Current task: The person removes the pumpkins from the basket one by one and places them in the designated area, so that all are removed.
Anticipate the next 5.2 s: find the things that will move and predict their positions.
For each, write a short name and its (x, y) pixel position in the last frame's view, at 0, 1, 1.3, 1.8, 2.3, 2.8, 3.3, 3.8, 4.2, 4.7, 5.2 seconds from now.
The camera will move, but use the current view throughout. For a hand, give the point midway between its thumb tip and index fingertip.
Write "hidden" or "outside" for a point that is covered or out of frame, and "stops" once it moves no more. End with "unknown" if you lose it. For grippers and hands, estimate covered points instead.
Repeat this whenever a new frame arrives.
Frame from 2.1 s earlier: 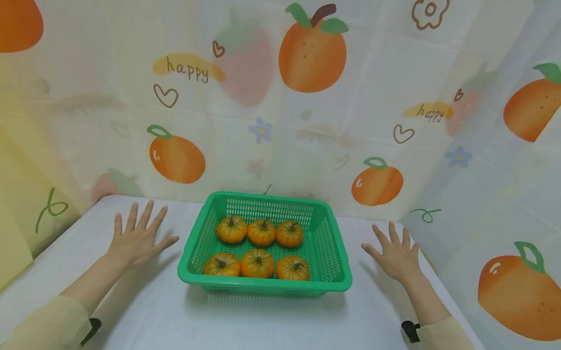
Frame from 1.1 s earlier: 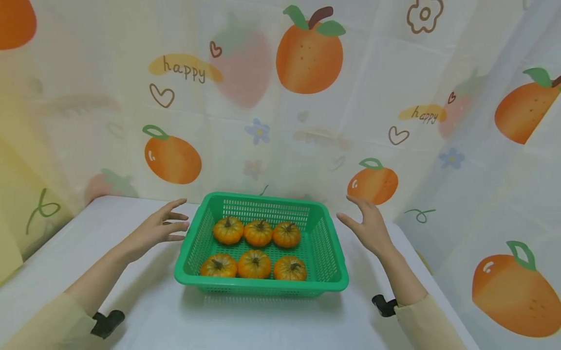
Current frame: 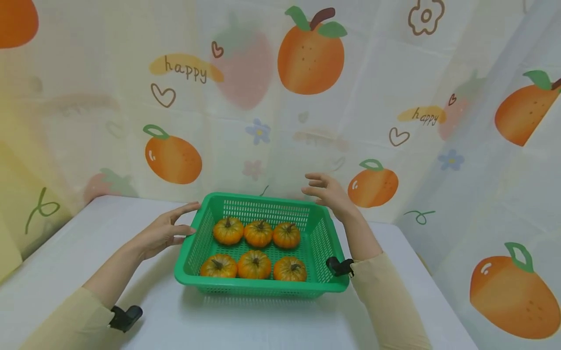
small orange pumpkin: (287, 236) (287, 236) (287, 236) (287, 236) (286, 236) (287, 236) (290, 233) (291, 223) (300, 215) (311, 208) (324, 205)
right hand: (299, 182) (282, 215) (282, 222) (280, 229) (281, 234) (283, 234) (285, 231) (286, 222) (295, 213) (306, 207) (320, 204)

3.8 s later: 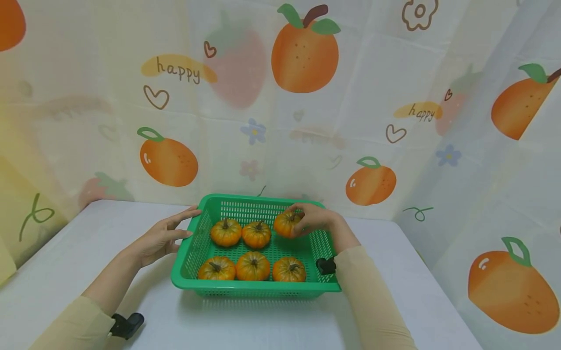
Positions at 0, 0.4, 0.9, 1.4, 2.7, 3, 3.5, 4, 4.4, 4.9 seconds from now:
small orange pumpkin: (288, 224) (298, 215) (308, 207) (322, 204) (352, 230) (353, 235) (351, 237) stops
right hand: (283, 222) (293, 213) (304, 206) (317, 203) (346, 226) (347, 230) stops

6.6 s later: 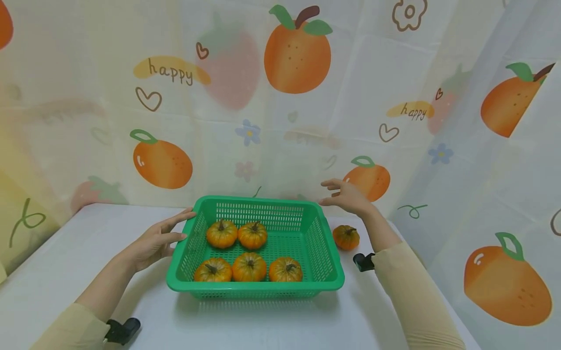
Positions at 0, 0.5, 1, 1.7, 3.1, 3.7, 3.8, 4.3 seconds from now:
right hand: (314, 193) (293, 190) (271, 192) (249, 206) (244, 224) (247, 233) stops

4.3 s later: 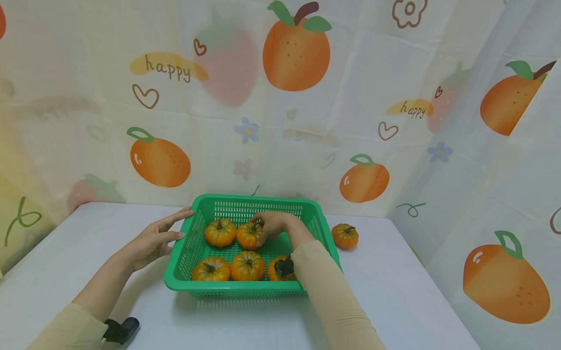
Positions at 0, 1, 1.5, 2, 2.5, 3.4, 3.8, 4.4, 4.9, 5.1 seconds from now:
small orange pumpkin: (251, 234) (251, 235) (252, 232) (258, 225) (266, 214) (282, 198) (293, 195) (317, 196) (332, 201) (339, 202)
right hand: (247, 232) (249, 232) (251, 227) (257, 219) (265, 209) (281, 195) (292, 192) (315, 193) (331, 199) (338, 200)

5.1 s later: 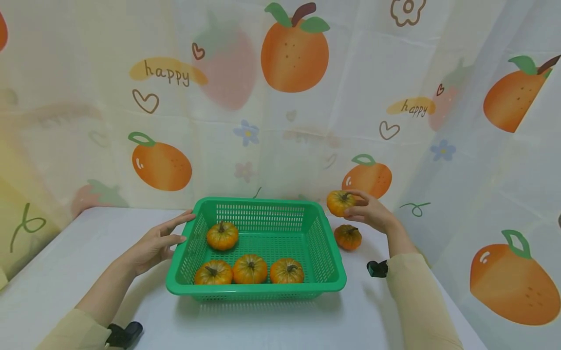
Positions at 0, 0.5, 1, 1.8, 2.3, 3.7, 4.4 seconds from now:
small orange pumpkin: (341, 203) (355, 205) (368, 211) (375, 229) (374, 234) stops
right hand: (340, 201) (354, 204) (365, 210) (374, 229) (372, 233) (373, 233) (374, 228)

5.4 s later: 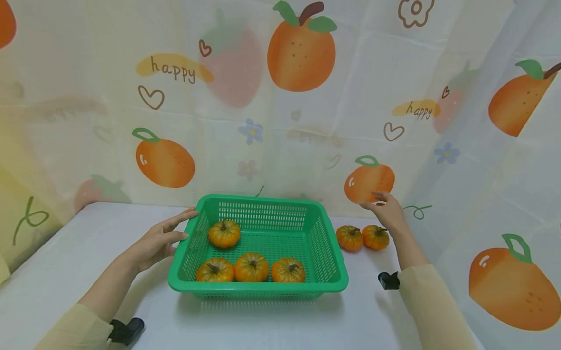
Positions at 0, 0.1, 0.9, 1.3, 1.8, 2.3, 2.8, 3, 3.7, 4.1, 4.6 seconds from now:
right hand: (360, 195) (357, 192) (319, 170) (286, 176) (254, 184) (236, 193) (228, 205) (223, 210) (219, 222) (219, 228) (220, 232)

